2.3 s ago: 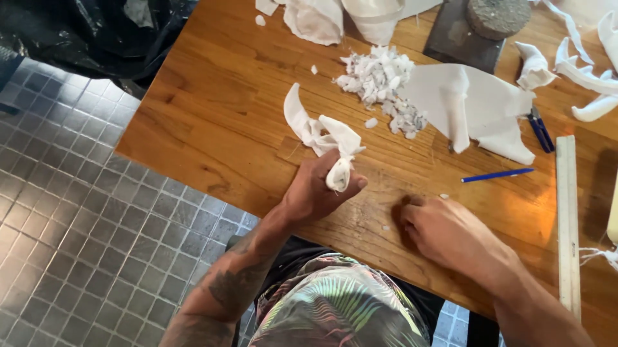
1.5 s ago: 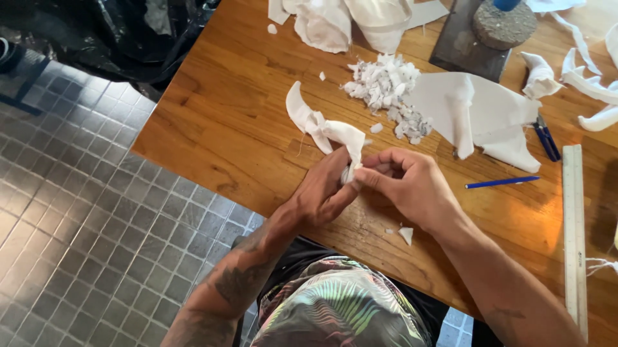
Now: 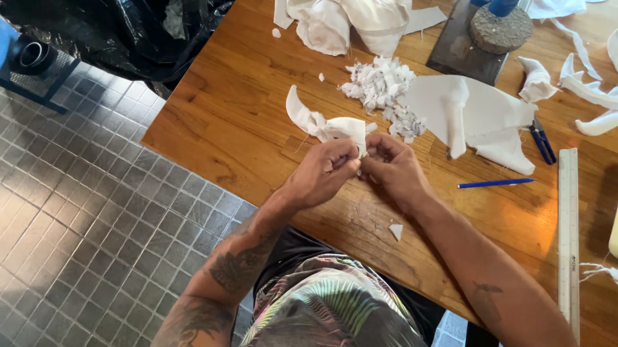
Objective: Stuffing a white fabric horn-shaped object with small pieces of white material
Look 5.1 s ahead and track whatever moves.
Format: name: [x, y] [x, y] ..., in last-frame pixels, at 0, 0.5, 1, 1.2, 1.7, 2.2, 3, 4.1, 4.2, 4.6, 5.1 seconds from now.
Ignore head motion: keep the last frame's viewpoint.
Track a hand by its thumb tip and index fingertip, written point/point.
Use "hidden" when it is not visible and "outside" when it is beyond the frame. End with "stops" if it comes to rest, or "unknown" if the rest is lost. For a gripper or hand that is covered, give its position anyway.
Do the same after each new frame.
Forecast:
white fabric horn-shaped piece: [338, 130] [341, 126] [341, 121] [339, 123] [340, 129] [329, 139] [357, 172] [355, 168] [354, 165] [358, 170] [359, 179]
left hand: [361, 162]/[357, 167] [360, 159]/[355, 165] [360, 146]/[352, 136] [359, 148]/[353, 139] [357, 161]/[352, 151] [328, 146]/[331, 143] [350, 170]/[359, 173] [354, 170]/[353, 168] [349, 163]/[349, 163] [356, 169]/[356, 168] [356, 178]/[356, 178]
right hand: [359, 163]/[362, 149] [361, 156]/[364, 146] [360, 156]/[366, 141] [362, 155]/[364, 136] [363, 147]/[369, 138] [382, 155]/[375, 148] [374, 164]/[349, 150] [362, 169]/[369, 132] [367, 151]/[365, 138] [360, 158]/[366, 173] [366, 156]/[374, 180]

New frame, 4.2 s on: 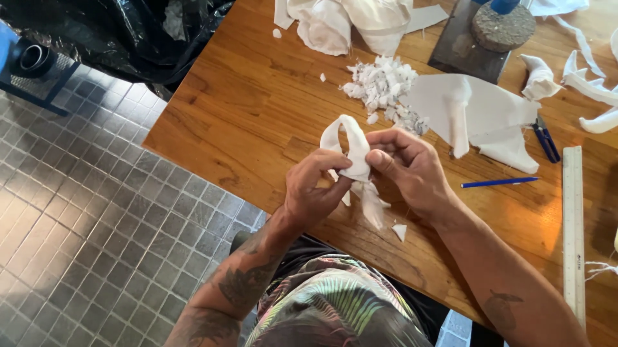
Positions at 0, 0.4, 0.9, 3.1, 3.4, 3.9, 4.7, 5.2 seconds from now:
white fabric horn-shaped piece: [356, 167] [360, 173] [361, 182] [358, 152] [352, 149] [355, 154] [350, 171] [351, 185]
left hand: [351, 166]/[351, 165] [358, 171]/[358, 170] [359, 180]/[359, 180] [353, 147]/[361, 138] [344, 135]/[346, 123] [334, 152]/[340, 135] [336, 160]/[351, 128] [354, 172]/[365, 141]
right hand: [369, 153]/[366, 140] [361, 160]/[368, 175] [368, 158]/[376, 182] [570, 144]/[601, 93] [395, 173]/[418, 141] [384, 152]/[385, 161] [345, 165]/[351, 146] [345, 177]/[347, 165]

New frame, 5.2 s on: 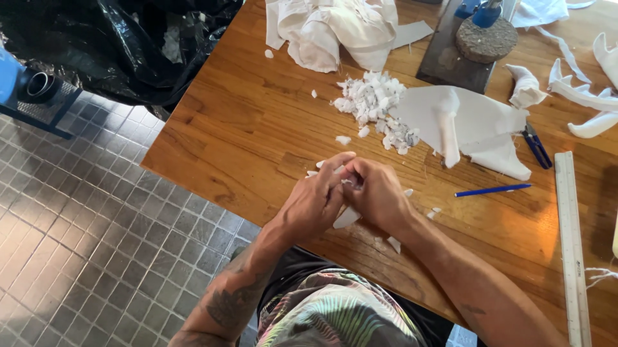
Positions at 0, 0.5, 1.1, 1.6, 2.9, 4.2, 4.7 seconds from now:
white fabric horn-shaped piece: [346, 198] [354, 194] [357, 179] [365, 208] [358, 176] [353, 179] [363, 179]
pile of small white scraps: [375, 103] [375, 103] [375, 103] [375, 103] [375, 103] [362, 99] [386, 112]
left hand: [346, 186]/[356, 154] [350, 205]/[352, 165] [331, 186]/[335, 172] [327, 210]/[329, 200] [342, 182]/[339, 183] [334, 172]/[333, 176] [343, 169]/[344, 142]
right hand: [340, 190]/[342, 178] [344, 182]/[347, 171] [392, 180]/[388, 174] [385, 214]/[375, 203] [367, 186]/[364, 183] [382, 105]/[375, 96] [419, 128]/[403, 112]

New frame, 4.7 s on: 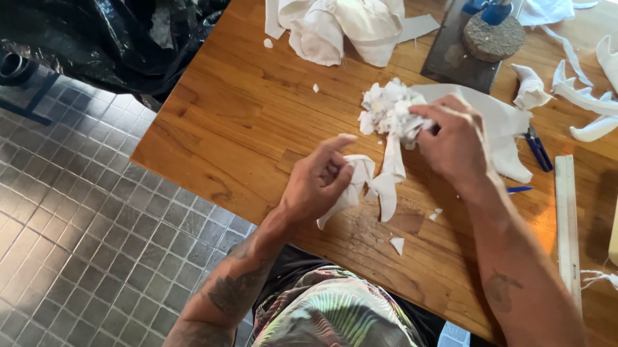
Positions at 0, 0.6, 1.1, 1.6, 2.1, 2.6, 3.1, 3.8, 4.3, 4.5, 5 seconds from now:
white fabric horn-shaped piece: [369, 180] [378, 175] [358, 188] [368, 187] [356, 178] [362, 182] [352, 188] [347, 188] [346, 187] [348, 188] [351, 186]
small clump of white stuffing scraps: hidden [431, 122] [372, 172] [374, 164] [358, 167] [363, 175] [357, 174] [350, 173] [350, 172] [353, 175] [356, 168]
left hand: [349, 170]/[351, 141] [364, 153]/[358, 144] [350, 160]/[349, 152] [354, 163]/[351, 158] [349, 156]/[340, 150] [356, 164]/[350, 163] [347, 157]/[339, 153] [350, 157]/[337, 151] [350, 156]/[337, 150] [351, 162]/[335, 158] [352, 160]/[341, 157]
right hand: [426, 129]/[411, 111] [424, 129]/[430, 111] [367, 175]/[362, 162] [361, 171]/[365, 160] [363, 177]/[356, 171] [366, 172]/[368, 165] [361, 167]/[366, 157] [355, 180]/[359, 173] [351, 185]/[356, 173] [356, 187]/[357, 178] [353, 176]/[366, 177]

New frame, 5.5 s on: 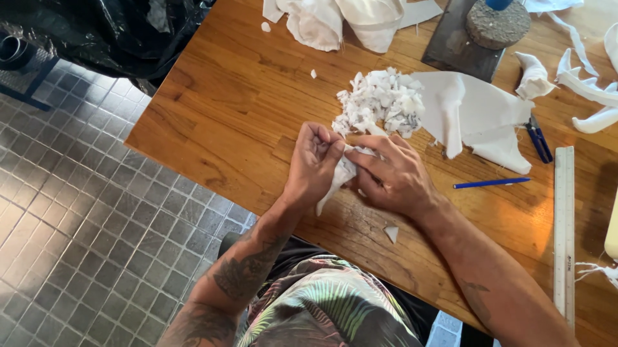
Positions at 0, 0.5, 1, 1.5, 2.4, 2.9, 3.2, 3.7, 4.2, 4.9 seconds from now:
white fabric horn-shaped piece: [344, 170] [348, 170] [362, 167] [360, 152] [364, 159] [373, 176] [372, 176] [374, 172] [373, 171] [371, 169]
left hand: [340, 143]/[327, 139] [348, 147]/[330, 153] [358, 150]/[339, 162] [358, 156]/[348, 143] [363, 163]/[356, 162] [358, 157]/[354, 157] [360, 161]/[355, 162] [359, 156]/[350, 159] [351, 154]/[344, 162] [367, 172]/[368, 172]
right hand: [350, 165]/[343, 156] [346, 167]/[352, 162] [351, 158]/[362, 153] [366, 149]/[378, 146] [362, 157]/[383, 148] [362, 156]/[364, 148] [364, 156]/[367, 144] [367, 157]/[374, 139] [388, 138]/[396, 130] [369, 157]/[374, 149]

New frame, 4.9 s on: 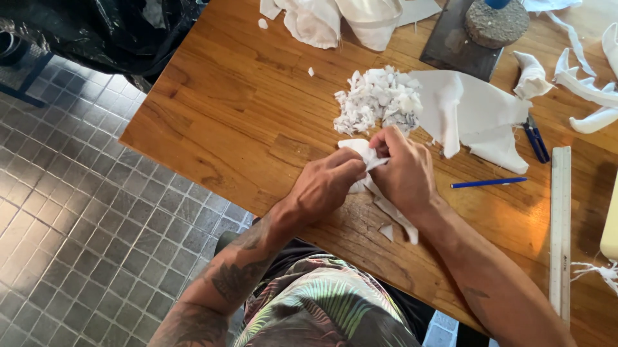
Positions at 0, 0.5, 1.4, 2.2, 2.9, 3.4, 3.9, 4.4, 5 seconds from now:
white fabric horn-shaped piece: [369, 168] [388, 165] [415, 148] [405, 153] [405, 154] [405, 159] [414, 153] [413, 159] [403, 147]
left hand: [366, 171]/[366, 171] [381, 162]/[379, 164] [405, 152]/[398, 151] [406, 137]/[407, 139] [396, 136]/[408, 129] [399, 141]/[409, 135] [409, 147]/[406, 151] [409, 155]/[404, 159] [403, 117]/[405, 134]
right hand: [367, 156]/[373, 148] [390, 160]/[390, 141] [411, 143]/[426, 134] [398, 139]/[409, 114] [402, 141]/[413, 122] [403, 137]/[408, 125] [411, 130]/[426, 131] [416, 133]/[432, 148] [466, 157]/[460, 141]

